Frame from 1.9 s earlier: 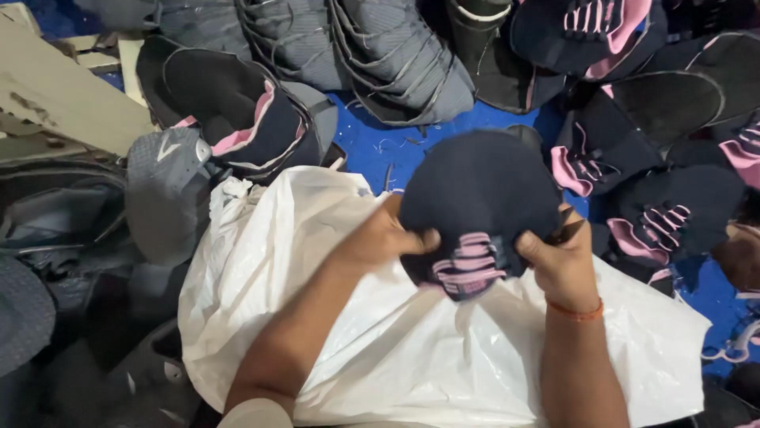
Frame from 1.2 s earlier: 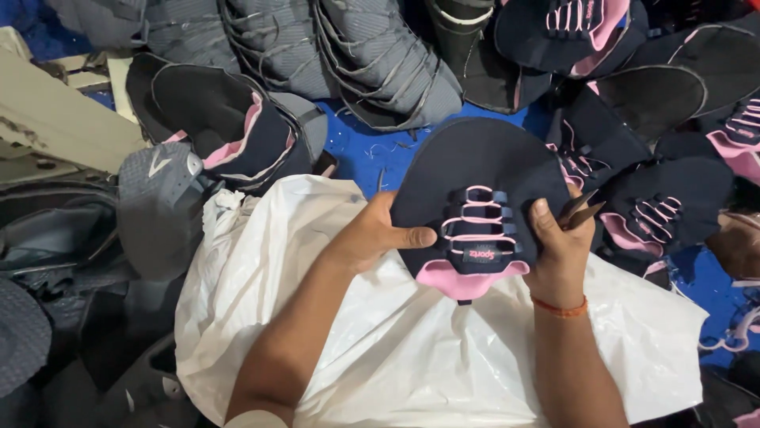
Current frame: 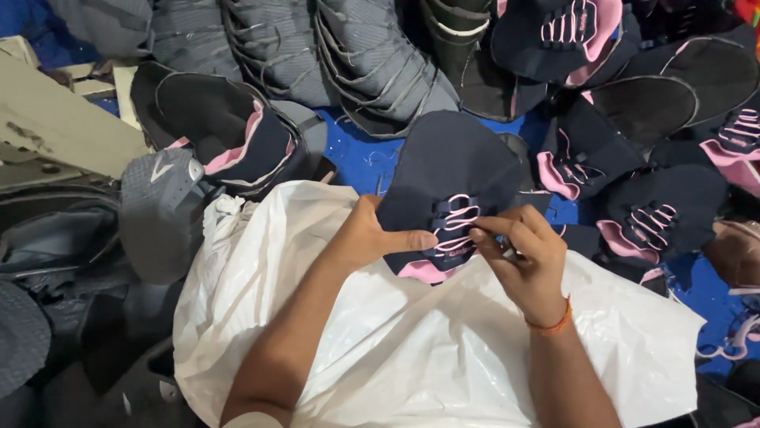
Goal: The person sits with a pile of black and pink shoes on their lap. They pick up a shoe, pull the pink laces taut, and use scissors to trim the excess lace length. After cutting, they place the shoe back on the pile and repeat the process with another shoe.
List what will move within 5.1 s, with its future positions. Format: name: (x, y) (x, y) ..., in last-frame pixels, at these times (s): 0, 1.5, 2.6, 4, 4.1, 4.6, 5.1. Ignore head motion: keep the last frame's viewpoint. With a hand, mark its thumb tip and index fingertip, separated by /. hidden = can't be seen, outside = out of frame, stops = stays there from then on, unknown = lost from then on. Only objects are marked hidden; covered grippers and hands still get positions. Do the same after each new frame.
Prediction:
navy shoe upper with pink laces: (449, 196) (444, 215) (449, 240) (455, 217) (455, 218) stops
scissors with red handles: (506, 246) (504, 252) (486, 260) (541, 232) (541, 235) (539, 246) (550, 239)
left hand: (430, 244)/(426, 210) (427, 256)/(428, 212) (432, 279)/(428, 254) (422, 247)/(431, 207) (423, 250)/(433, 205) (420, 251)/(428, 219) (423, 255)/(433, 222)
right hand: (471, 235)/(478, 222) (502, 245)/(480, 232) (474, 252)/(475, 237) (491, 241)/(494, 212) (491, 242)/(494, 206) (489, 283)/(488, 211) (487, 282)/(488, 211)

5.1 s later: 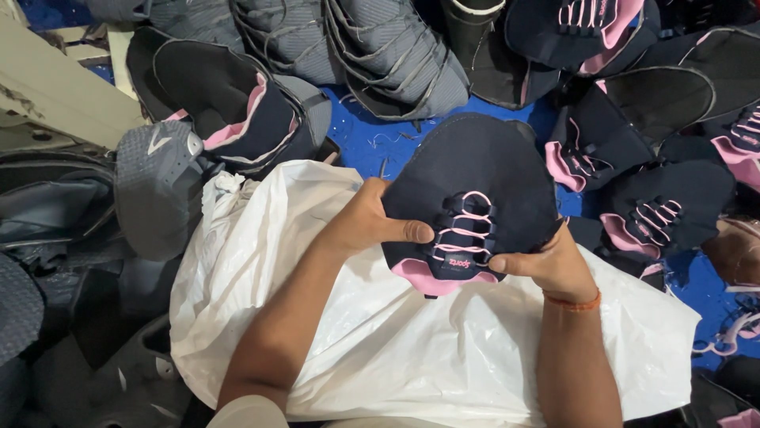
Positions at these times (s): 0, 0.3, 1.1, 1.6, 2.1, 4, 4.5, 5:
navy shoe upper with pink laces: (468, 204) (475, 208) (483, 210) (488, 207) (459, 190) hidden hidden hidden
navy shoe upper with pink laces: (651, 102) (651, 102) (651, 102) (651, 102) (651, 102) (651, 102) (651, 102) (703, 83)
scissors with red handles: (558, 226) (569, 226) (574, 229) (577, 229) (509, 245) hidden hidden hidden
left hand: (431, 237)/(440, 205) (435, 243)/(448, 195) (439, 241)/(452, 209) (445, 239)/(455, 207) (405, 153)/(416, 163) (383, 154)/(394, 143) (385, 144)/(394, 137) (362, 155)/(365, 149)
right hand: (492, 267)/(497, 196) (499, 266)/(508, 192) (510, 266)/(518, 184) (515, 258)/(522, 179) (515, 196)/(513, 182) unknown

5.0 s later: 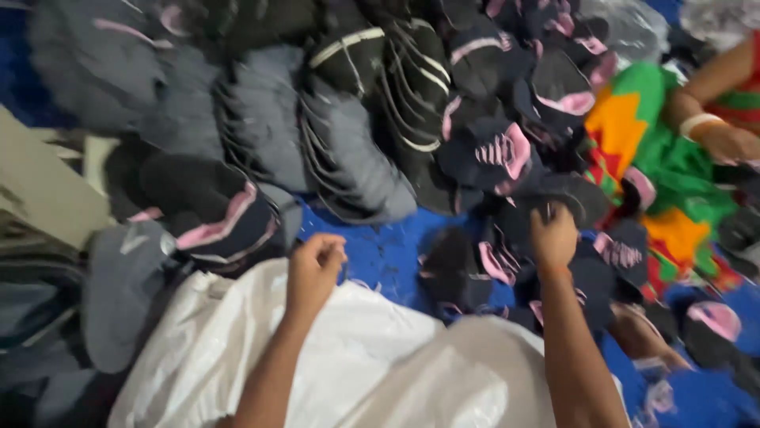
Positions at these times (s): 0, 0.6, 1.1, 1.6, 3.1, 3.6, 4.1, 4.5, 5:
navy shoe upper with pink laces: (556, 202) (484, 198) (400, 249) (411, 269) (410, 273) (407, 274) (407, 259) (411, 259) (418, 252)
scissors with red handles: hidden hidden (481, 266) (478, 276) (481, 291) (478, 292) (467, 295) (477, 284) (485, 285)
left hand: (339, 247)/(341, 243) (374, 260)/(372, 248) (372, 275)/(373, 261) (387, 313)/(386, 290) (383, 299)/(385, 265) (383, 294)/(384, 264) (416, 307)/(426, 294) (392, 294)/(394, 290) (372, 259)/(358, 233)
right hand: (534, 209)/(551, 204) (490, 231)/(494, 212) (464, 267)/(452, 240) (449, 277)/(438, 260) (448, 301)/(441, 264) (446, 299)/(439, 273) (435, 291)/(433, 284) (441, 284)/(436, 271) (456, 279)/(453, 259)

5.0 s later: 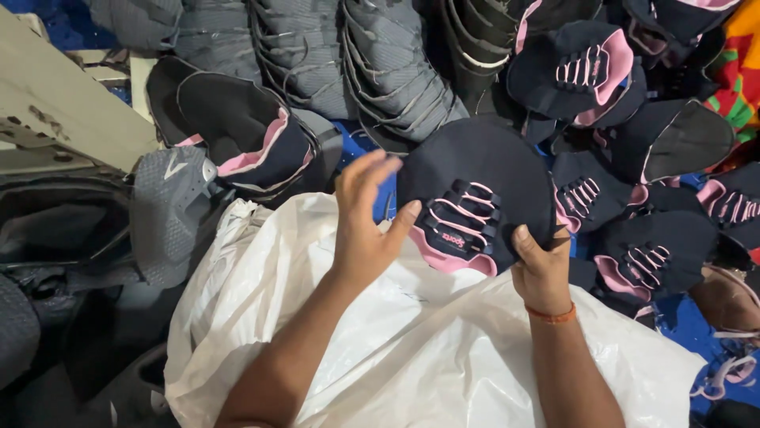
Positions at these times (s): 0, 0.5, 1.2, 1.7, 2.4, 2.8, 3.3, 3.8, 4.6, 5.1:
navy shoe upper with pink laces: (475, 196) (464, 193) (481, 214) (464, 189) (487, 179) (454, 172) (465, 187) (479, 188) (478, 183) (467, 173)
scissors with red handles: (556, 238) (551, 236) hidden hidden hidden (509, 237) (533, 226) (531, 238) (515, 245) (524, 235)
left hand: (416, 205)/(402, 174) (419, 222)/(408, 159) (434, 248)/(425, 197) (432, 226)/(419, 168) (421, 190)/(421, 196) (407, 181)/(402, 188) (431, 199)/(427, 171) (449, 222)/(436, 184) (462, 237)/(422, 174) (440, 214)/(434, 203)
right hand: (519, 228)/(518, 203) (512, 231)/(512, 205) (512, 249)/(513, 204) (507, 180)/(510, 160) (486, 230)/(493, 204) (481, 233)/(480, 216) (516, 213)/(517, 214) (523, 216)/(516, 206) (494, 224)/(492, 222) (495, 218)/(501, 212)

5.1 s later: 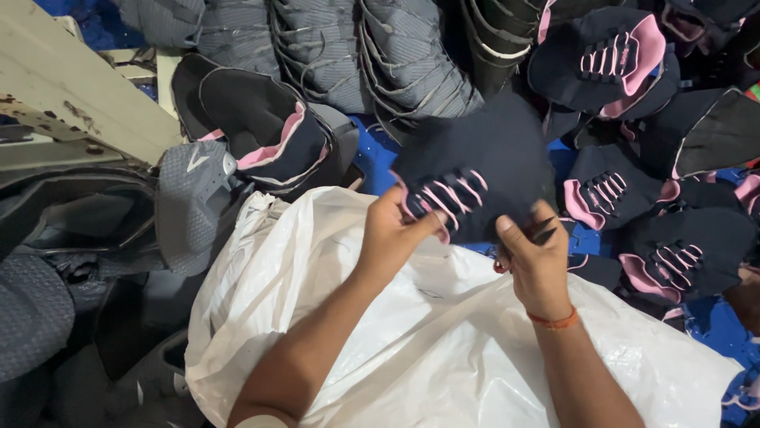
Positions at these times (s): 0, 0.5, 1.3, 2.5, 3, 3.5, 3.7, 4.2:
navy shoe upper with pink laces: (473, 172) (456, 147) (494, 185) (490, 190) (491, 191) (491, 190) (490, 189) (460, 207)
scissors with red handles: (532, 238) (499, 247) (510, 257) (513, 260) (518, 260) (520, 260) (519, 260) (504, 266)
left hand: (443, 215)/(437, 203) (427, 202)/(432, 202) (470, 242)/(466, 234) (468, 247)/(476, 231) (469, 255)/(476, 240) (461, 244)/(460, 230) (452, 240)/(458, 227) (452, 234)/(451, 231)
right hand: (501, 219)/(508, 213) (474, 233)/(478, 202) (501, 229)/(514, 200) (505, 234)/(525, 194) (511, 232)/(529, 194) (512, 233)/(530, 193) (508, 234)/(526, 193) (487, 250)/(500, 208)

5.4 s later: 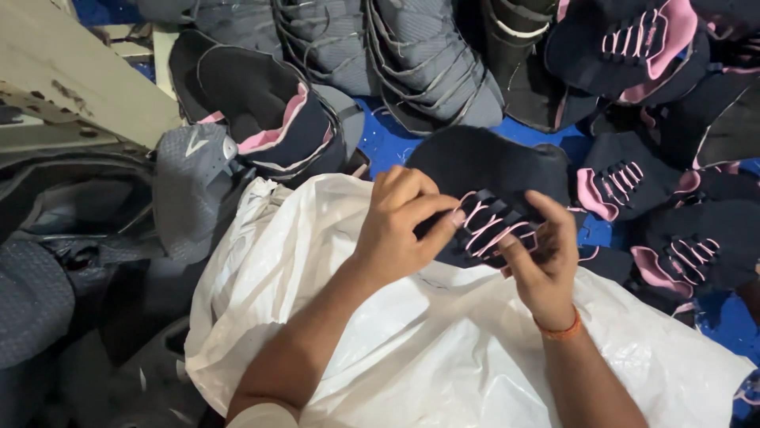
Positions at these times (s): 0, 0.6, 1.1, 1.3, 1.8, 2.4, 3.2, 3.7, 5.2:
navy shoe upper with pink laces: (487, 193) (480, 195) (458, 195) (475, 185) (471, 188) (476, 180) (483, 192) (481, 202) (449, 191)
scissors with red handles: (522, 256) (521, 253) (504, 255) (508, 254) (500, 249) (508, 244) (510, 254) (521, 253) (503, 260)
left hand: (459, 219)/(455, 209) (443, 204)/(440, 194) (423, 184)/(411, 184) (450, 208)/(440, 202) (446, 200)/(440, 190) (474, 216)/(469, 197) (468, 239)/(458, 235) (453, 212)/(444, 200) (434, 208)/(440, 180)
right hand: (502, 236)/(529, 196) (497, 237)/(521, 199) (477, 244)/(493, 209) (493, 234)/(519, 199) (489, 232)/(505, 196) (501, 228)/(521, 190) (512, 224)/(514, 200) (511, 231)/(526, 200) (508, 215)/(520, 176)

